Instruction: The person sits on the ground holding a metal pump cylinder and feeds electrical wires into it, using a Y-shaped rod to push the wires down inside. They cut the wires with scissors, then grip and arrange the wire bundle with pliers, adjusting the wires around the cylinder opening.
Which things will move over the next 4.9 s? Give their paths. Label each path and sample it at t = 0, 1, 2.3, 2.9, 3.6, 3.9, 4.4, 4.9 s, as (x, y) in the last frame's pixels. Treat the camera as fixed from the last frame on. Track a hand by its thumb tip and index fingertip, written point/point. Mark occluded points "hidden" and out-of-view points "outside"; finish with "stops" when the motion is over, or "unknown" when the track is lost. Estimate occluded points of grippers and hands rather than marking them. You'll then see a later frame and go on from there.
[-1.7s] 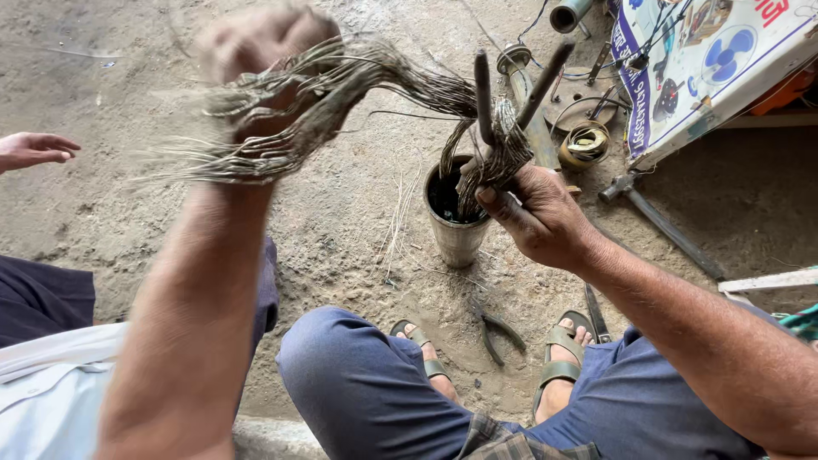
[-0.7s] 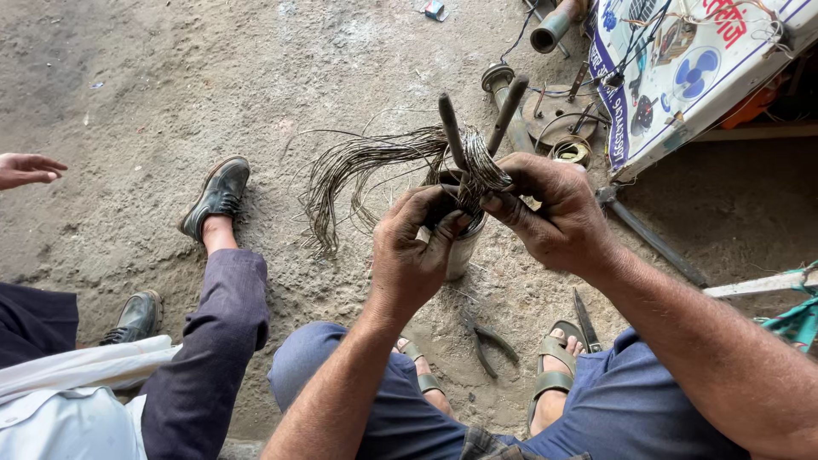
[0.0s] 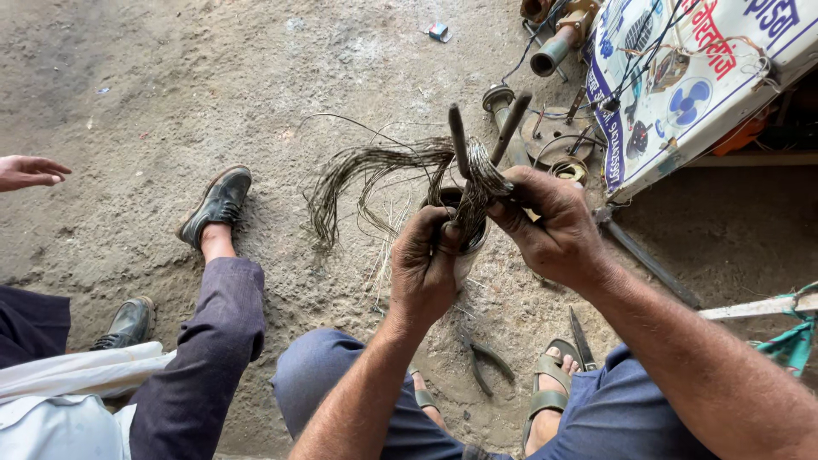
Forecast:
bundle of dark winding wires: (441, 161) (460, 163) (438, 175) (427, 151) (403, 192) (411, 195) (393, 174) (410, 183)
Y-shaped metal rod: (476, 172) (492, 167) (481, 168) (473, 163) (441, 185) (446, 180) (449, 173) (456, 176)
left hand: (456, 227)/(459, 218) (441, 226)/(443, 216) (398, 204)/(400, 197) (370, 195)/(397, 229) (341, 236)/(348, 256) (388, 272)/(375, 265) (281, 243)/(275, 247) (352, 258)/(286, 216)
right hand: (489, 207)/(484, 200) (493, 215)/(489, 208) (498, 208)/(478, 198) (490, 202)/(480, 209) (470, 220)/(462, 210) (472, 214)/(464, 213) (474, 209)/(460, 213) (479, 213)/(461, 207)

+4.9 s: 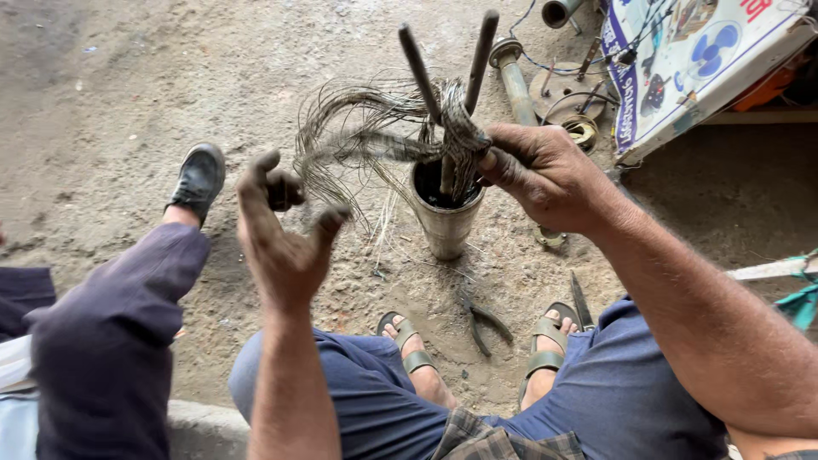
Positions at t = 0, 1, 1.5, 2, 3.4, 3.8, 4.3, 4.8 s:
bundle of dark winding wires: (403, 130) (407, 146) (406, 141) (424, 118) (403, 136) (353, 116) (391, 113) (415, 107)
Y-shaped metal rod: (451, 123) (452, 121) (455, 120) (471, 88) (443, 104) (433, 98) (450, 116) (455, 118)
left hand: (341, 210)/(272, 167) (456, 193)/(450, 183) (449, 185)/(455, 178) (464, 149)/(480, 166) (454, 172)/(465, 195) outside/(360, 44) (390, 183)/(405, 224) (429, 153)/(428, 199)
right hand: (475, 162)/(457, 158) (475, 161)/(473, 165) (476, 150)/(474, 159) (488, 131)/(468, 134) (428, 174)/(422, 117) (410, 151)/(409, 135) (416, 161)/(409, 161) (431, 166)/(422, 154)

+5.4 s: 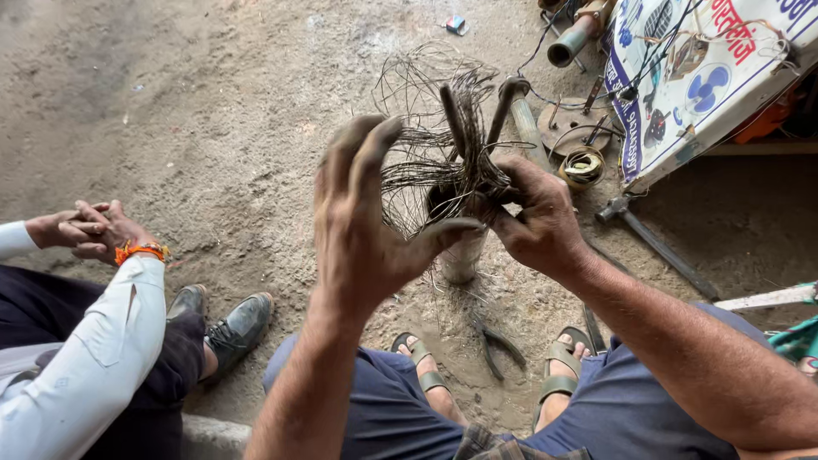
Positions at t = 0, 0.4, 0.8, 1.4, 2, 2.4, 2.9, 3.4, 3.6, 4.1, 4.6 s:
bundle of dark winding wires: (447, 160) (464, 163) (447, 126) (436, 119) (456, 114) (441, 111) (470, 91) (450, 98) (461, 118) (467, 166) (450, 155)
Y-shaped metal rod: (476, 156) (478, 157) (459, 118) (450, 118) (456, 114) (469, 113) (487, 104) (471, 129) (466, 129) (457, 145) (441, 149)
left hand: (469, 223)/(392, 130) (482, 209)/(455, 159) (466, 164)/(456, 131) (461, 174)/(446, 145) (467, 160)/(453, 134) (478, 153)/(458, 125) (489, 156)/(468, 128) (474, 178)/(463, 135) (470, 171)/(461, 136) (466, 219)/(455, 142) (469, 175)/(446, 157)
right hand: (473, 203)/(477, 182) (511, 200)/(491, 197) (504, 145)/(479, 177) (467, 111)/(463, 122) (568, 184)/(550, 216) (529, 114)/(526, 179) (686, 116)/(622, 168) (638, 159)/(567, 167) (542, 289)/(514, 278) (468, 302)/(469, 279) (465, 322)/(466, 295)

